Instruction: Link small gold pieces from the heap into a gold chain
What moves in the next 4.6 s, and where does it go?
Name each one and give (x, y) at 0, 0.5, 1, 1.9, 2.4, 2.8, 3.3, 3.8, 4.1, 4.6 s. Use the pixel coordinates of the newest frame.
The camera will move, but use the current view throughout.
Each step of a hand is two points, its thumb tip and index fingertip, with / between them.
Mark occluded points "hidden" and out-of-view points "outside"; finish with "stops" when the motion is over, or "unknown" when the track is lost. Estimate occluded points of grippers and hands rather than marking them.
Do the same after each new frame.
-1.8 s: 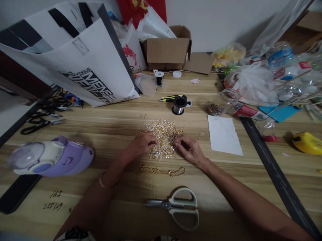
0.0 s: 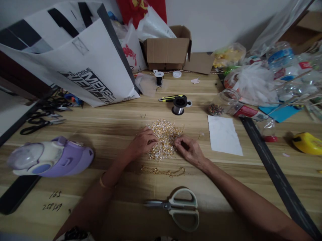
short strand of gold links: hidden hidden hidden hidden (197, 145) (204, 146) (208, 152) (179, 157) (181, 155) (185, 152)
left hand: (158, 141)/(158, 144) (159, 143)/(157, 145) (160, 143)/(157, 147) (161, 142)/(160, 146) (165, 146)/(165, 149) (168, 151)/(168, 152) (168, 158)/(169, 158) (183, 168)/(182, 167) (184, 165)/(181, 164) (180, 164)/(178, 164)
right hand: (176, 145)/(176, 146) (176, 144)/(176, 146) (176, 145)/(176, 147) (177, 147)/(176, 149) (195, 134)/(196, 136) (202, 134)/(202, 135) (211, 137)/(211, 139) (182, 152)/(183, 154) (180, 154)/(181, 157) (194, 133)/(190, 131)

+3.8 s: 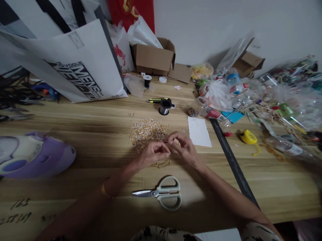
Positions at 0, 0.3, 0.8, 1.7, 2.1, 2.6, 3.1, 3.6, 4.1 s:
left hand: (170, 156)/(169, 156) (170, 153)/(168, 154) (168, 153)/(165, 153) (163, 147)/(161, 147) (162, 146)/(160, 147) (161, 145)/(159, 145) (158, 142)/(156, 141) stops
right hand: (169, 142)/(170, 144) (168, 144)/(168, 147) (178, 130)/(174, 128) (174, 129)/(173, 130) (173, 131)/(172, 134) (173, 132)/(171, 134) (176, 127)/(173, 128) (178, 128)/(175, 130) (175, 139)/(173, 142)

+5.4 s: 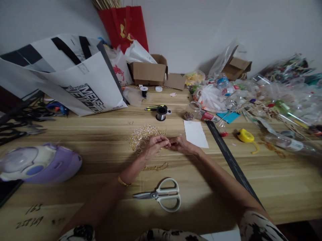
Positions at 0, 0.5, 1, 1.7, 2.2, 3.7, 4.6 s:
short strand of gold links: (169, 147) (168, 146) (165, 147) (162, 149) (162, 148) (171, 144) (177, 142)
right hand: (167, 148)/(167, 150) (167, 146)/(169, 149) (166, 147)/(169, 149) (168, 150)/(165, 150) (170, 151)/(168, 152) (171, 143)/(169, 144) (173, 143)/(171, 144)

